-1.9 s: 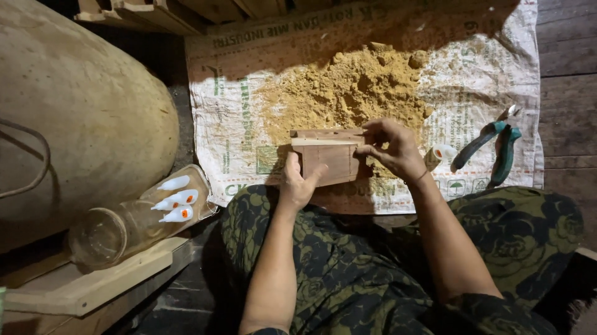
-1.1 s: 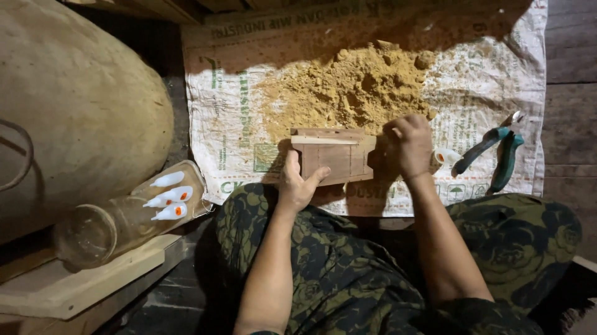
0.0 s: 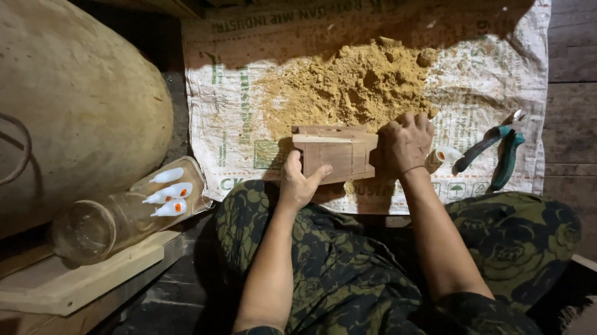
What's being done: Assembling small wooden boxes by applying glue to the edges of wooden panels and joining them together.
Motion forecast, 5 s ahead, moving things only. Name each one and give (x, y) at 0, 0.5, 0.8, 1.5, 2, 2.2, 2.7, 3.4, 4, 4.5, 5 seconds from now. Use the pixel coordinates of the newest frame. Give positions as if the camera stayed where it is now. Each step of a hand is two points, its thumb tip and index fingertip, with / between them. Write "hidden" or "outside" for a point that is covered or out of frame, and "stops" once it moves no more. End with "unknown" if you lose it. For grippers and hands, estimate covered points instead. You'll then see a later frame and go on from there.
right hand: (393, 131)/(394, 130) (347, 142)/(350, 137) (337, 160)/(340, 141) (391, 114)/(392, 113) (378, 122)/(382, 125) (351, 140)/(357, 133) (386, 110)/(383, 101) (337, 145)/(334, 139) (315, 163)/(317, 139) (333, 136)/(329, 114) (406, 107)/(397, 104)

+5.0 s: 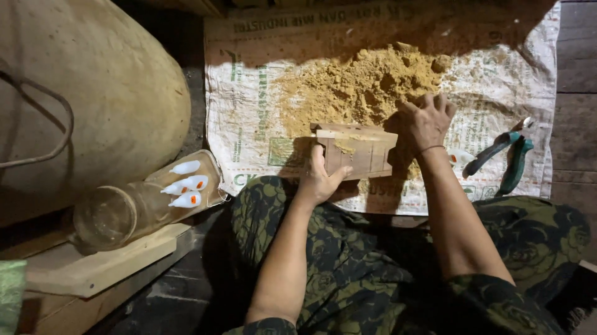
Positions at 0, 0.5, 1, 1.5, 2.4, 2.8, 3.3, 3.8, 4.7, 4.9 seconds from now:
left hand: (352, 172)/(328, 156) (350, 171)/(334, 149) (349, 171)/(328, 154) (349, 169)/(328, 157) (347, 169)/(328, 148) (352, 171)/(332, 151) (349, 167)/(329, 137) (347, 169)/(332, 149) stops
right hand: (417, 113)/(408, 110) (339, 134)/(337, 128) (384, 109)/(382, 106) (378, 116)/(378, 117) (419, 125)/(412, 119) (361, 133)/(360, 131) (333, 130)/(332, 123) (364, 117)/(362, 112) (349, 141)/(354, 120) (349, 134)/(346, 118)

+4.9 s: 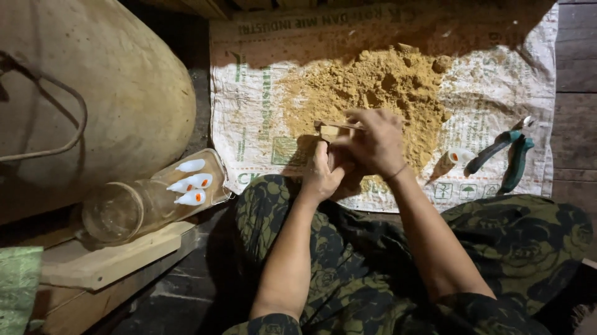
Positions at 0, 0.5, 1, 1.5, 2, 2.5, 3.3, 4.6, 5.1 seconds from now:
left hand: (347, 165)/(336, 145) (348, 165)/(336, 143) (351, 165)/(332, 145) (351, 164)/(330, 147) (352, 168)/(330, 149) (349, 169)/(333, 151) (353, 164)/(329, 145) (356, 161)/(322, 138) (350, 163)/(328, 143)
right hand: (352, 131)/(350, 115) (336, 125)/(340, 114) (371, 113)/(374, 105) (384, 129)/(392, 122) (362, 136)/(359, 115) (359, 124)/(356, 109) (413, 139)/(408, 133) (396, 142)/(399, 136) (390, 137)/(398, 119)

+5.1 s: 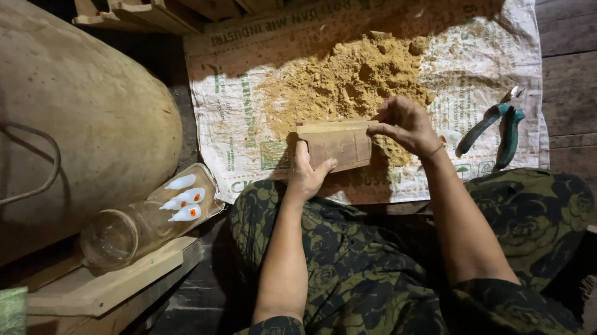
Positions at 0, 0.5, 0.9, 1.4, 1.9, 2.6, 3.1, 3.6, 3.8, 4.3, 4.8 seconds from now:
right hand: (370, 130)/(376, 110) (371, 123)/(373, 101) (396, 125)/(390, 122) (367, 130)/(372, 125) (366, 118)/(369, 104) (384, 116)/(388, 116) (358, 126)/(359, 111) (394, 122)/(393, 119) (388, 120)/(392, 118) (344, 120)/(342, 108) (392, 108)/(387, 110)

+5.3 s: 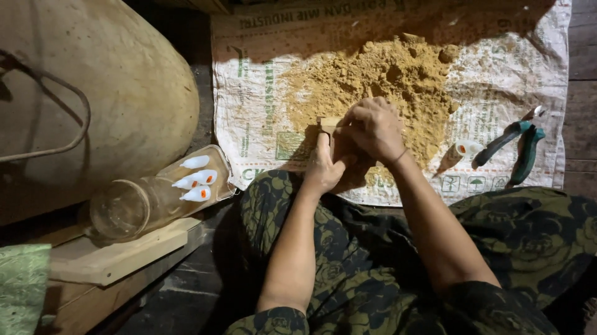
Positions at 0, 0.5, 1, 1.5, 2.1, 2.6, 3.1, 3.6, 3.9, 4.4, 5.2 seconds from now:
right hand: (346, 126)/(346, 123) (345, 116)/(345, 104) (339, 125)/(348, 100) (379, 134)/(392, 113) (363, 115)/(360, 101) (408, 106)/(408, 105) (407, 125)/(415, 125) (389, 133)/(399, 112) (408, 125)/(410, 121) (374, 130)/(376, 126) (411, 119)/(411, 117)

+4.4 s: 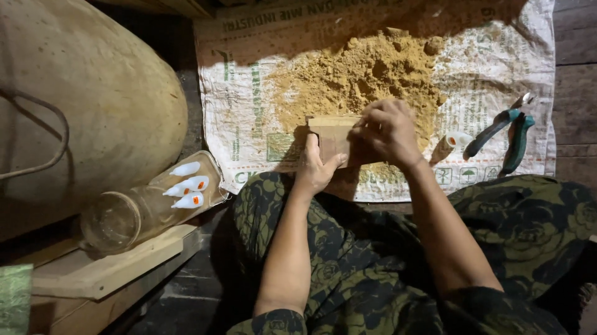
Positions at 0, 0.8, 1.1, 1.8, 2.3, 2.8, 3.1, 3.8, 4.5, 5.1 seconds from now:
small wooden box: (346, 141) (348, 142) (349, 141) (348, 143) (349, 141) (343, 143) (343, 142) (349, 151) (361, 173) (361, 169)
small white glue bottle: (454, 140) (454, 140) (454, 140) (454, 140) (454, 140) (454, 140) (454, 140) (454, 140) (447, 162) (362, 186)
left hand: (349, 156)/(328, 136) (345, 156)/(326, 143) (347, 155)/(327, 143) (349, 158)/(321, 136) (345, 156)/(324, 138) (343, 159)/(329, 141) (341, 158)/(325, 145) (350, 165)/(329, 147) (369, 187)/(340, 172) (362, 188)/(343, 180)
right hand: (363, 128)/(365, 124) (401, 115)/(402, 112) (387, 105)/(390, 106) (371, 101)/(372, 97) (401, 108)/(403, 106) (342, 116)/(338, 104) (341, 108)/(334, 102) (442, 159)/(474, 150) (439, 159)/(446, 152) (361, 192)/(362, 180)

